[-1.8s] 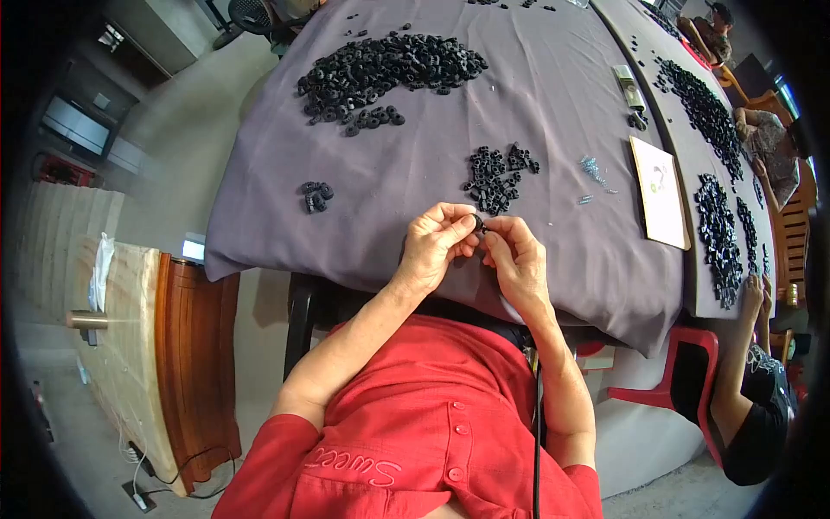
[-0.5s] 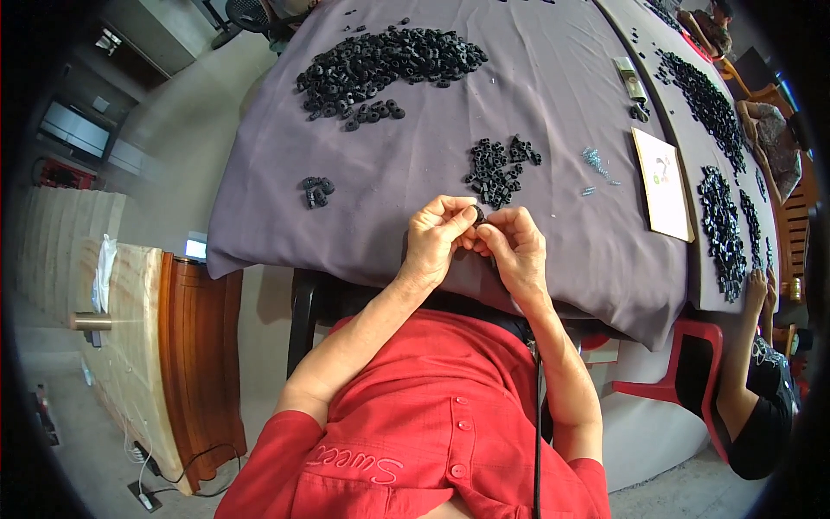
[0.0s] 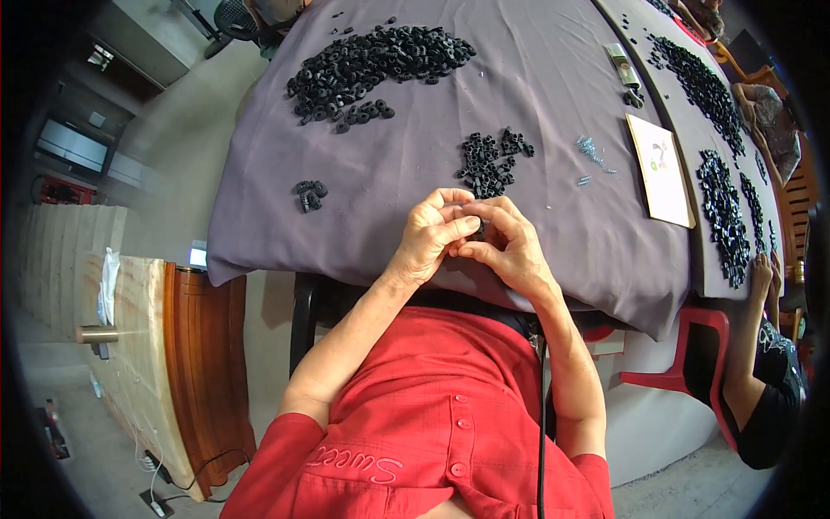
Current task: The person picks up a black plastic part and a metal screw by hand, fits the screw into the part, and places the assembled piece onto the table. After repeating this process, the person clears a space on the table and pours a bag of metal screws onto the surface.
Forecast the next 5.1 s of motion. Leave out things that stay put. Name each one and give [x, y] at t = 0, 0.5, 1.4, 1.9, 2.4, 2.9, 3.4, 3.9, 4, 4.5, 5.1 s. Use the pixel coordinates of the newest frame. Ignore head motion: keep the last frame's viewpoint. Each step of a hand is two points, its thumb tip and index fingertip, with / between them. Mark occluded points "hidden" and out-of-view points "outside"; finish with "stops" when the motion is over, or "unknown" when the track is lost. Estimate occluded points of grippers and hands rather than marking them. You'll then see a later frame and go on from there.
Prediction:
black plastic assembled piece: [479, 228] [478, 228] hidden hidden hidden [350, 185] stops
black plastic assembled piece: hidden hidden hidden hidden hidden [494, 192] [491, 213] [491, 214] [491, 215] [484, 210] [485, 221]
left hand: [471, 215]/[469, 196] [473, 215]/[478, 195] [373, 177]/[371, 171] [367, 182]/[367, 174] [362, 177]/[360, 162] [495, 203]/[497, 190] [492, 220]/[492, 210] [489, 222]/[490, 214] [486, 224]/[488, 212] [478, 213]/[481, 201] [485, 224]/[491, 217]
right hand: [461, 250]/[469, 207] [462, 250]/[470, 215] [597, 144]/[598, 142] [629, 108]/[633, 108] [614, 85]/[613, 84] [499, 192]/[503, 190] [502, 215]/[500, 207] [502, 216]/[501, 211] [501, 216]/[501, 213] [503, 210]/[486, 204] [495, 225]/[503, 224]

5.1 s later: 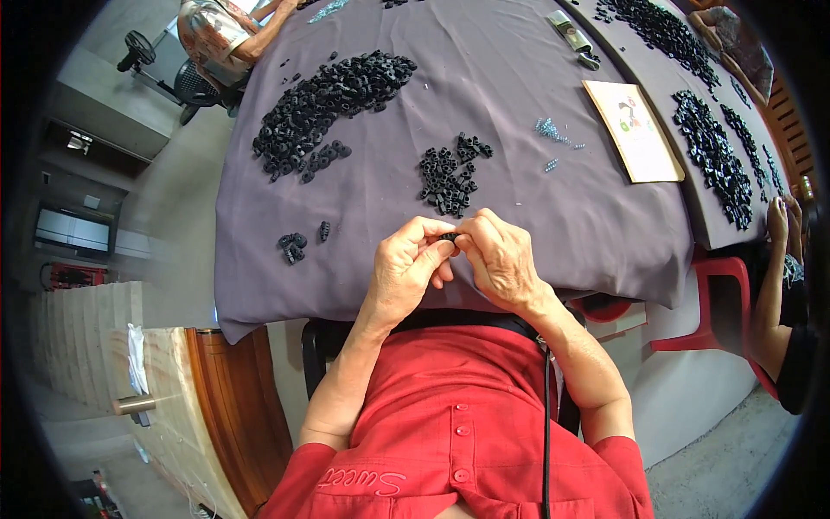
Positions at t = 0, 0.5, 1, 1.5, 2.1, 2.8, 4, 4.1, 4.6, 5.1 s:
black plastic assembled piece: [449, 237] [450, 241] [452, 241] [444, 241] [449, 246] hidden [450, 248] [449, 248] [438, 245] [439, 255]
left hand: [449, 241]/[455, 232] [451, 244]/[450, 235] [452, 246]/[450, 237] [455, 244]/[455, 233] [454, 249]/[451, 244] [452, 249]/[450, 242] [445, 251]/[446, 244] [444, 252]/[446, 246] [439, 252]/[436, 245] [434, 258]/[434, 252]
right hand: [461, 239]/[467, 236] [464, 232]/[469, 242] [462, 231]/[467, 245] [459, 235]/[466, 244] [462, 235]/[467, 248] [457, 232]/[460, 255] [457, 232]/[460, 253] [456, 232]/[459, 253] [464, 221]/[456, 252] [444, 236]/[454, 260]

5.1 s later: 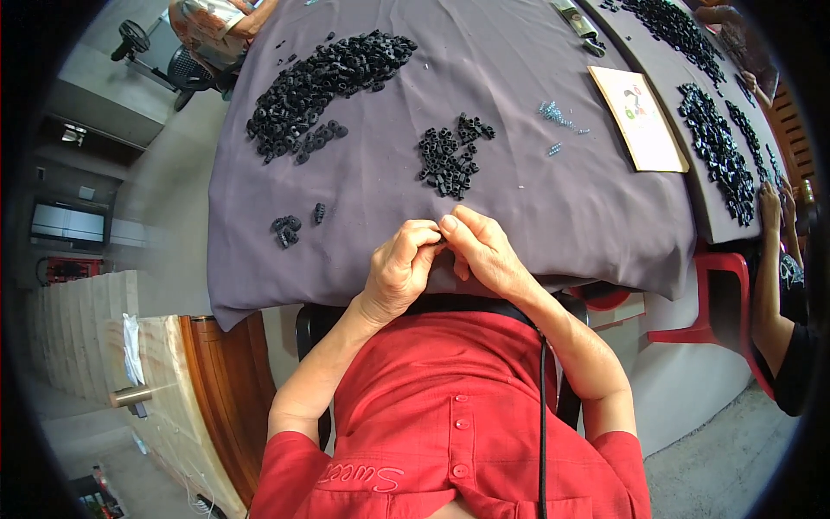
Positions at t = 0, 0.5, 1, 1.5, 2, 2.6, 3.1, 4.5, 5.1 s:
black plastic assembled piece: [441, 237] [438, 222] [444, 222] [452, 208] [563, 116] [570, 40] stops
left hand: [434, 241]/[434, 234] [441, 230]/[431, 223] [448, 226]/[442, 219] [452, 213]/[445, 207] [414, 217]/[414, 209] [422, 227]/[424, 221] [424, 226]/[426, 220] [337, 205]/[312, 198] [318, 206]/[305, 209]
right hand: [445, 218]/[454, 244] [470, 204]/[470, 229] [457, 216]/[462, 217] [464, 207]/[464, 210] [573, 114]/[570, 118] [570, 85]/[567, 83] [603, 63]/[594, 75] [566, 162]/[560, 155] [567, 159]/[562, 152]

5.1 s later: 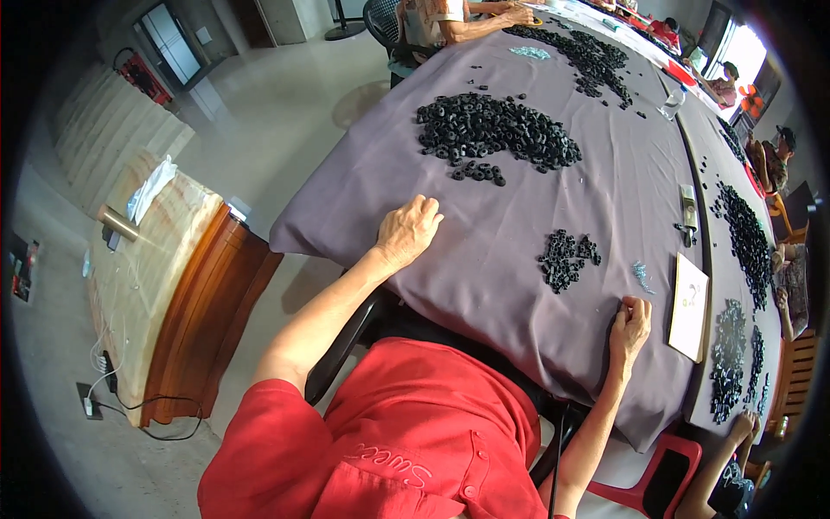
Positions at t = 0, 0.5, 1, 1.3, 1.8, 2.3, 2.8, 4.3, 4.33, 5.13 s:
left hand: [440, 219]/[429, 213] [343, 232]/[335, 223] [369, 289]/[373, 277] [365, 290]/[370, 282] [386, 287]/[388, 278] [595, 483]/[602, 464] [593, 461]/[561, 425] [484, 192]/[485, 183] [486, 191]/[488, 181] [500, 191]/[508, 192]

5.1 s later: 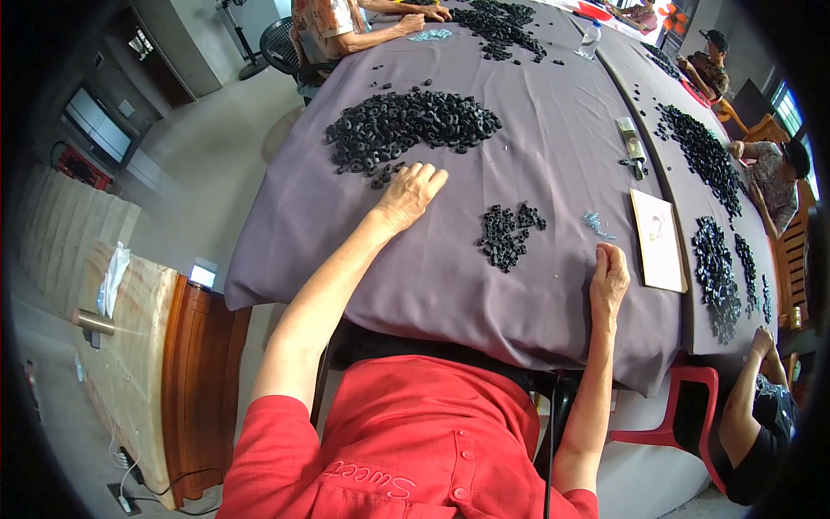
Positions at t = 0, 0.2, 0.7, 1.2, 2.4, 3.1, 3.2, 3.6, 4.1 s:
left hand: [425, 186]/[433, 184] [424, 194]/[435, 188] [467, 258]/[472, 250] [473, 267]/[478, 264] [463, 264]/[469, 260] unknown
right hand: [603, 250]/[602, 247] [601, 251]/[601, 248] [531, 271]/[529, 261] [498, 284]/[500, 271] [510, 274]/[514, 266] [509, 268]/[518, 266] [511, 269]/[519, 265] [512, 279]/[516, 270] [519, 276]/[519, 265]

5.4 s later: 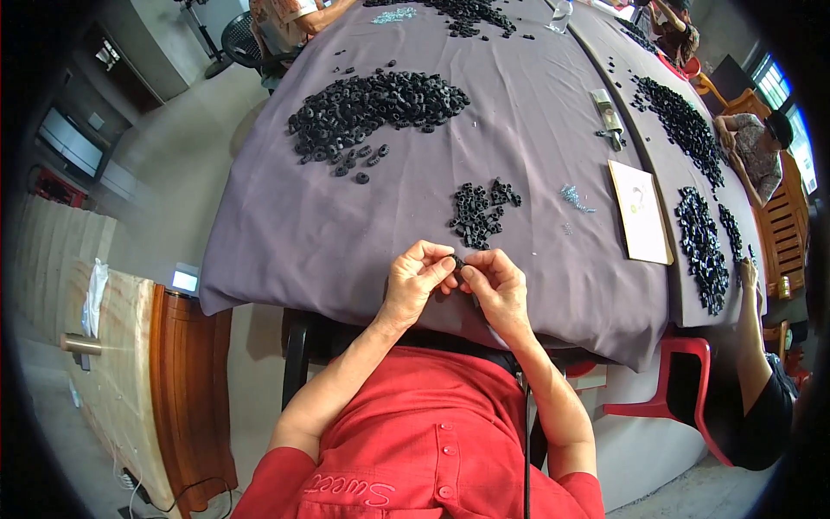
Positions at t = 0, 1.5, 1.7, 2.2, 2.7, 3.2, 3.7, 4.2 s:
right hand: [466, 267]/[467, 263] [468, 280]/[469, 273] [467, 279]/[469, 277] [462, 272]/[468, 272] [466, 273]/[471, 273] [459, 268]/[464, 262] [447, 286]/[454, 252] [446, 282]/[455, 252]

